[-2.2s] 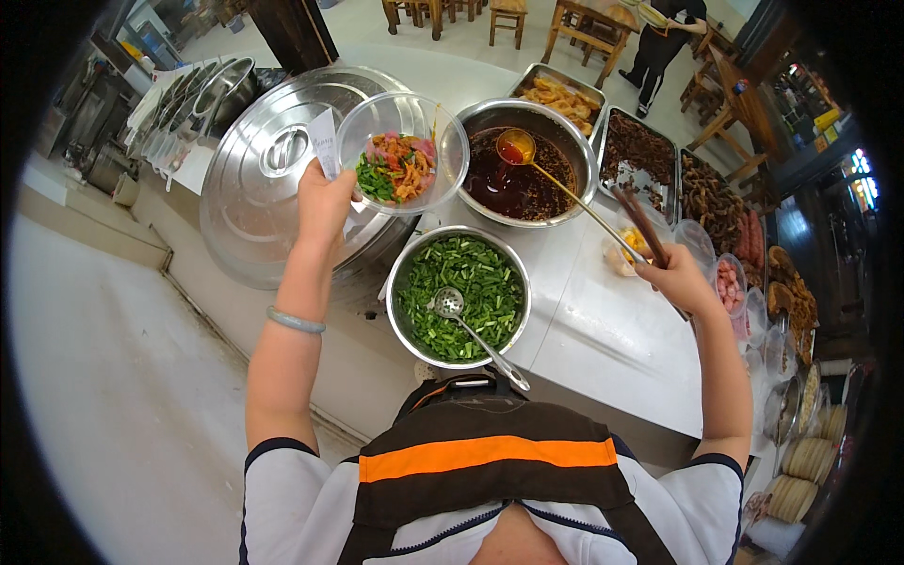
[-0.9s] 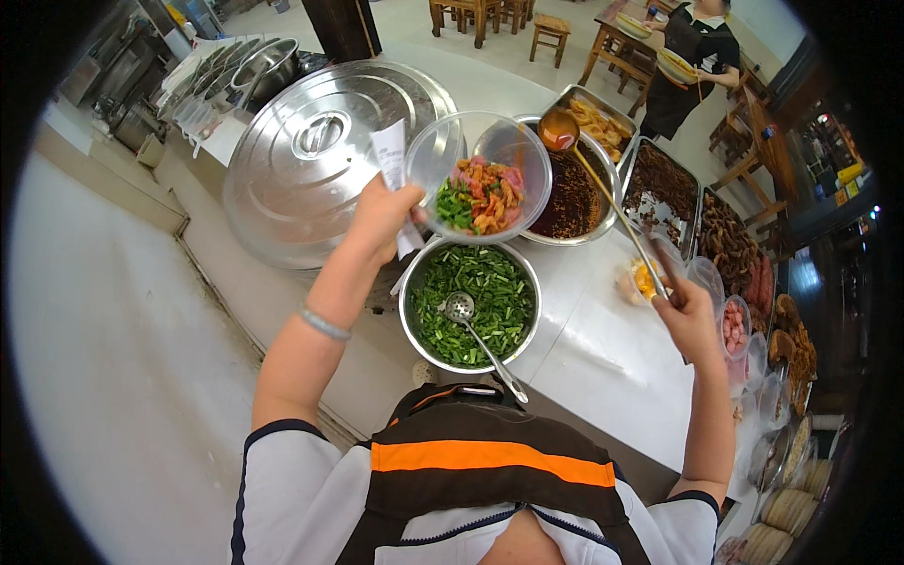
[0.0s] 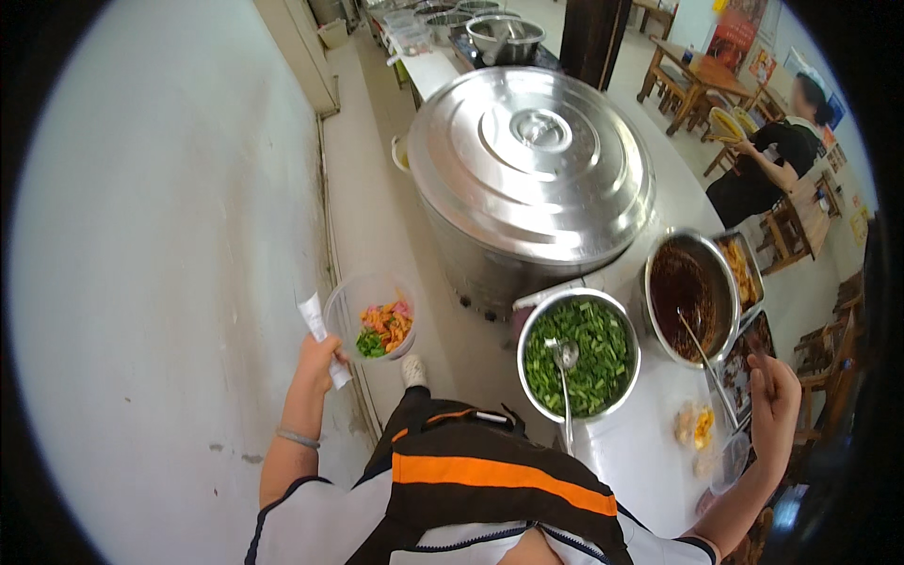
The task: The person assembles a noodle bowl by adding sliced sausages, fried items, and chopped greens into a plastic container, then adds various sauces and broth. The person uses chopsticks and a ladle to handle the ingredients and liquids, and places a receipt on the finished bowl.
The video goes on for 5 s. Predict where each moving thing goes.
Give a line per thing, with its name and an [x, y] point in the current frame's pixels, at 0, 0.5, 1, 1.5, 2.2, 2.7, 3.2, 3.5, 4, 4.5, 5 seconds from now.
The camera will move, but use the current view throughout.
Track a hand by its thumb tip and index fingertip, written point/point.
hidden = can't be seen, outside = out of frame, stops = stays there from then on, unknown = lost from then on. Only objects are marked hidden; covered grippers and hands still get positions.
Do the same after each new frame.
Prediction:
clear plastic bowl of sausage and greens: [371, 316] [301, 208] [331, 90] [361, 52] [398, 37] [409, 35] stops
white paper receipt: [319, 329] [284, 239] [312, 128] [349, 84] [398, 61] [414, 59] [418, 63] [412, 59] [398, 41] [400, 36] [401, 34]
pair of long brown chopsticks: [764, 370] [568, 124] [511, 30] [525, 53] [475, 45] [433, 38] [427, 36] [432, 43] [391, 26] [341, 10] [398, 37]
large long steel ladle: [517, 35] [517, 35] [517, 35] [495, 33] [483, 29] [469, 29] [456, 29] [462, 37] stops
left hand: [340, 339]/[338, 336] [297, 247]/[296, 243] [322, 134]/[320, 133] [353, 89]/[356, 89] [399, 65]/[404, 65] [409, 62]/[415, 63] [417, 65]/[419, 67] [414, 58]/[413, 64] [401, 36]/[411, 40] [400, 32]/[414, 33] [401, 31]/[415, 33]
right hand: [758, 376]/[758, 362] [542, 157]/[557, 154] [503, 47]/[519, 43] [509, 59]/[515, 49] [466, 45]/[485, 42] [435, 37]/[453, 45] [431, 31]/[443, 44] [441, 35]/[448, 50] [458, 16]/[475, 21] outside [387, 40]/[392, 42]

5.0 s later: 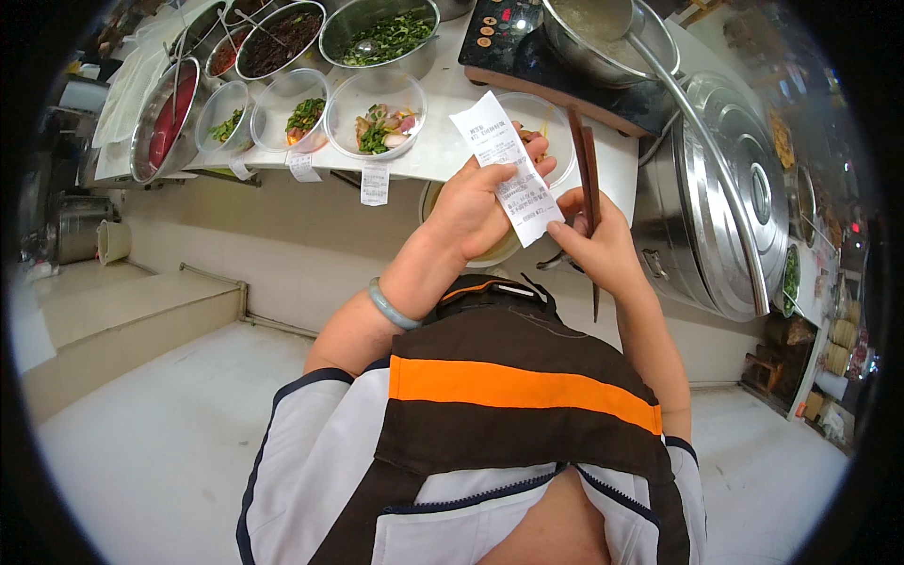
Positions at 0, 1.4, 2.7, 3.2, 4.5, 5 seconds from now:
clear plastic bowl of sausage and greens: [540, 136] [540, 136] [525, 143] [487, 154] [487, 138] [487, 138]
white paper receipt: [508, 168] [516, 170] [469, 148] [433, 172] [425, 181] [428, 166]
pair of long brown chopsticks: [590, 205] [579, 197] [594, 240] [552, 104] [514, 41] [519, 26]
left hand: [510, 165]/[518, 130] [499, 137]/[536, 131] [491, 158]/[478, 153] [451, 168]/[443, 163] [448, 180]/[437, 179] [438, 190]/[432, 181]
right hand: [556, 226]/[564, 215] [561, 219]/[562, 223] [584, 272]/[587, 262] [552, 123]/[549, 109] [529, 81]/[512, 62] [514, 53]/[499, 37]

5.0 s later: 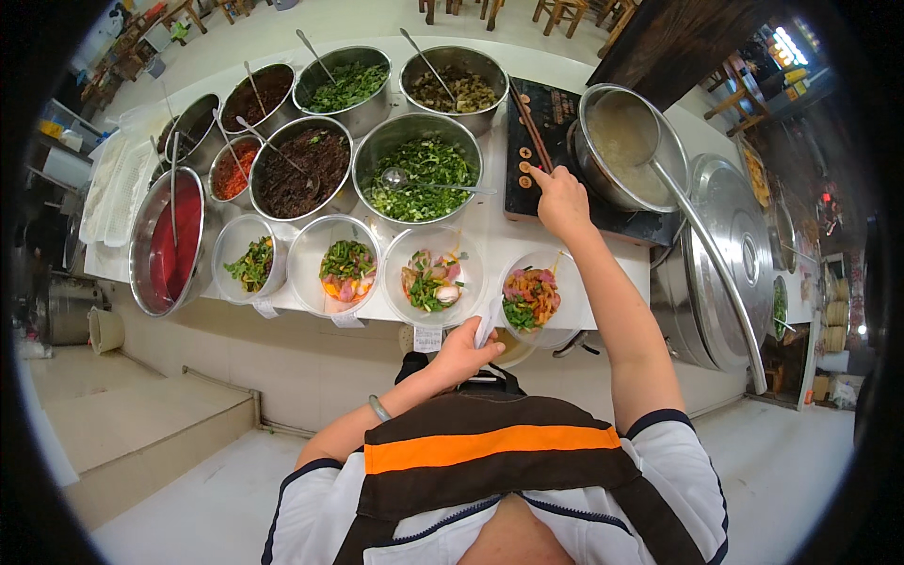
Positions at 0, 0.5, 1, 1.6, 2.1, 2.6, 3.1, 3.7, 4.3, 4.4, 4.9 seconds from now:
clear plastic bowl of sausage and greens: [541, 294] [541, 294] [541, 294] [541, 294] [541, 294] [543, 301] [468, 288] [283, 184] [329, 127] [341, 125] [327, 110]
white paper receipt: [487, 323] [479, 335] [451, 335] [450, 328] [475, 330] [488, 325] [371, 310] [206, 198] [271, 111] [282, 102] [258, 98]
pair of long brown chopsticks: [540, 145] [540, 145] [530, 117] [531, 107] [549, 169] [549, 156] stops
handful of chopped scallions: hidden hidden hidden hidden hidden hidden hidden hidden [344, 86] [321, 128] [306, 118]
left hand: [501, 347]/[493, 337] [492, 355]/[491, 337] [459, 361]/[470, 335] [456, 354]/[468, 329] [484, 353]/[489, 340] [510, 331]/[496, 328] [410, 323]/[396, 317] [233, 209]/[222, 208] [289, 127]/[280, 124] [298, 120]/[291, 115] [279, 113]/[270, 111]
right hand: [550, 191]/[534, 172] [553, 187]/[537, 169] [532, 139]/[529, 132] [531, 130]/[527, 123] [574, 258]/[581, 229] [580, 318]/[582, 321] [580, 287]/[573, 283] [445, 157]/[441, 152] [347, 96]/[337, 79] [359, 84]/[352, 69] [478, 95]/[474, 81]

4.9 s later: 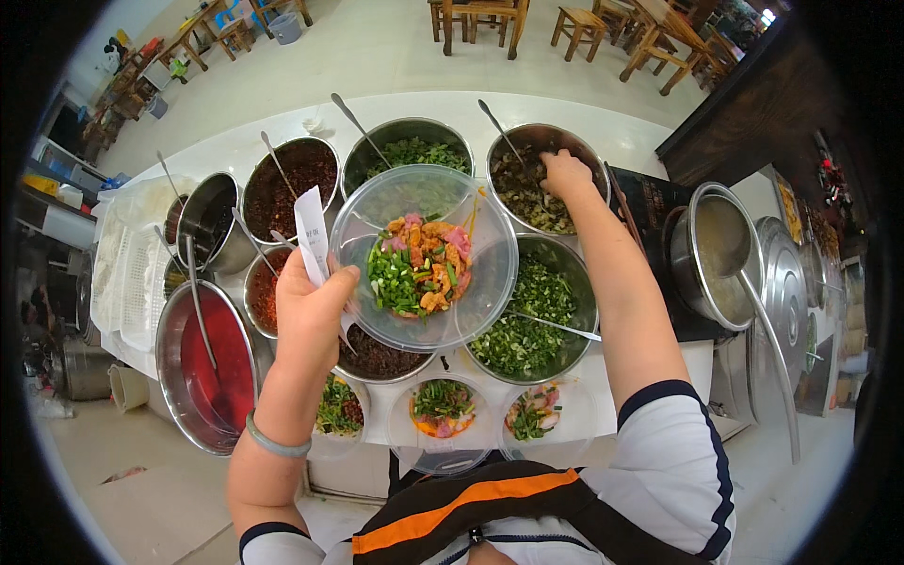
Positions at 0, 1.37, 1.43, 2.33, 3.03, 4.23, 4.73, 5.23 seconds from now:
clear plastic bowl of sausage and greens: [422, 257] [294, 309] [294, 308] [259, 338] [266, 427] [307, 308] [163, 250] [145, 256]
white paper receipt: [314, 242] [205, 325] [206, 323] [180, 352] [205, 454] [234, 330] [114, 285] [103, 285]
steel serving spoon: [290, 244] hidden hidden [395, 281] [356, 298] [348, 459] [398, 329] [279, 329]
handful of chopped scallions: [398, 275] [278, 338] [276, 338] hidden hidden hidden hidden hidden
left hand: [354, 268]/[339, 263] [240, 334]/[228, 332] [241, 332]/[229, 331] [214, 366]/[205, 358] [233, 456]/[223, 456] [263, 337]/[255, 330] [135, 284]/[128, 279] [120, 284]/[116, 283]
right hand: [556, 176]/[548, 156] [447, 157]/[443, 152] [447, 154]/[443, 151] [400, 241]/[403, 235] [342, 268]/[358, 258] [422, 388]/[422, 390] [463, 260]/[470, 280] [324, 205]/[340, 202]

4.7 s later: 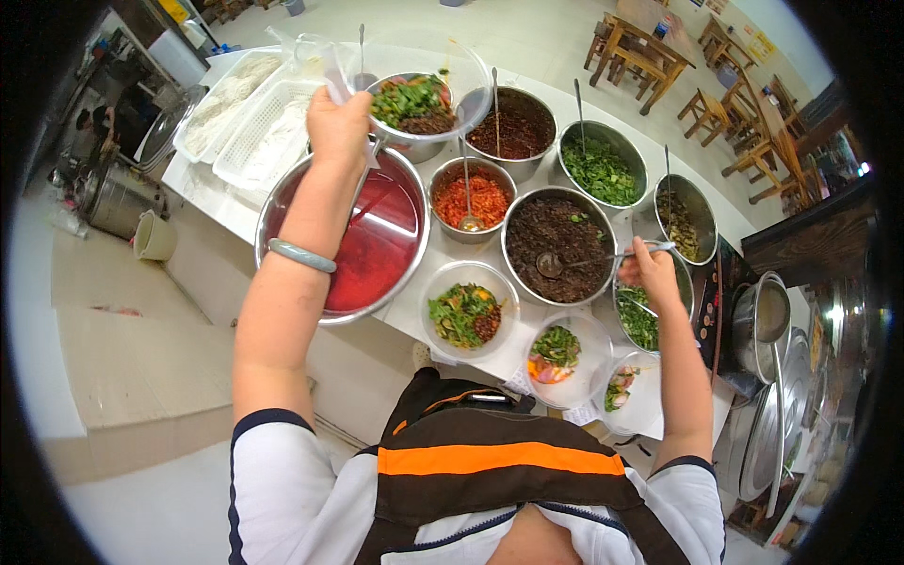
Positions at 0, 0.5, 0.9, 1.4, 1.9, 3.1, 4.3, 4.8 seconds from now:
clear plastic bowl of sausage and greens: [421, 90] [365, 86] [346, 119] [381, 108] [386, 107] [451, 84] [285, 130] [235, 177]
white paper receipt: [338, 82] [292, 82] [268, 119] [307, 98] [311, 95] [389, 75] [210, 138] [175, 192]
steel serving spoon: [600, 258] [554, 244] stops
chili-stained steel spoon: [496, 113] [496, 113] [491, 114] [516, 127] [494, 146] [513, 100] [466, 85] [466, 85]
left hand: [368, 96]/[360, 88] [317, 92]/[310, 90] [292, 127]/[284, 125] [331, 112]/[321, 107] [336, 108]/[327, 104] [411, 84]/[407, 78] [235, 145]/[225, 143] [195, 196]/[188, 194]
right hand: [635, 240]/[628, 257] [537, 150]/[544, 156] [483, 108]/[494, 113] [518, 129]/[529, 134] [499, 145]/[507, 148] [523, 123]/[528, 123] [444, 102]/[450, 100] [410, 125]/[406, 122]

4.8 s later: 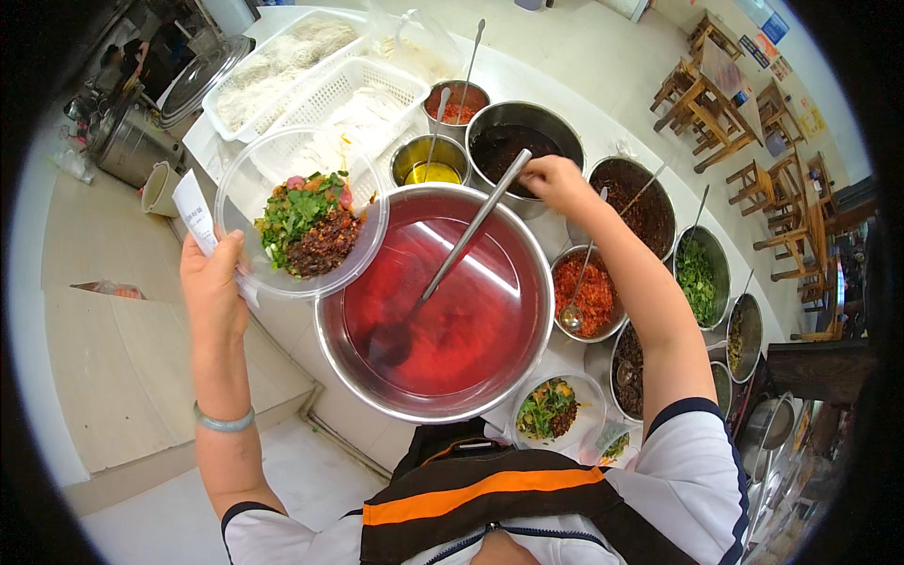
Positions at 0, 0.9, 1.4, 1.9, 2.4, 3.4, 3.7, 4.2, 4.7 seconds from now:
clear plastic bowl of sausage and greens: [301, 212] [421, 104] [434, 104] [404, 103] [311, 143] [309, 170] [302, 171] [315, 163] [329, 152]
white paper receipt: [202, 222] [350, 77] [383, 73] [329, 86] [239, 150] [239, 178] [235, 182] [250, 169] [275, 145]
small steel sauce ladle: [575, 178] [569, 155] [599, 97] [572, 93] [538, 181] hidden hidden hidden [511, 186]
small steel oil ladle: [435, 134] [435, 134] [435, 134] [435, 134] [435, 134] [427, 136] [424, 132] [431, 139] [441, 89]
left hand: [236, 233]/[224, 227] [368, 98]/[362, 89] [397, 92]/[385, 86] [351, 102]/[344, 95] [263, 157]/[260, 147] [264, 185]/[258, 177] [260, 191]/[255, 183] [271, 177]/[267, 168] [287, 159]/[282, 159]
right hand: [530, 178]/[523, 169] [579, 127]/[582, 127] [634, 87]/[630, 89] [615, 105]/[613, 104] [585, 211]/[572, 198] [429, 111]/[446, 111] [418, 107]/[433, 109] [444, 103]/[450, 110] [479, 48]/[481, 63]

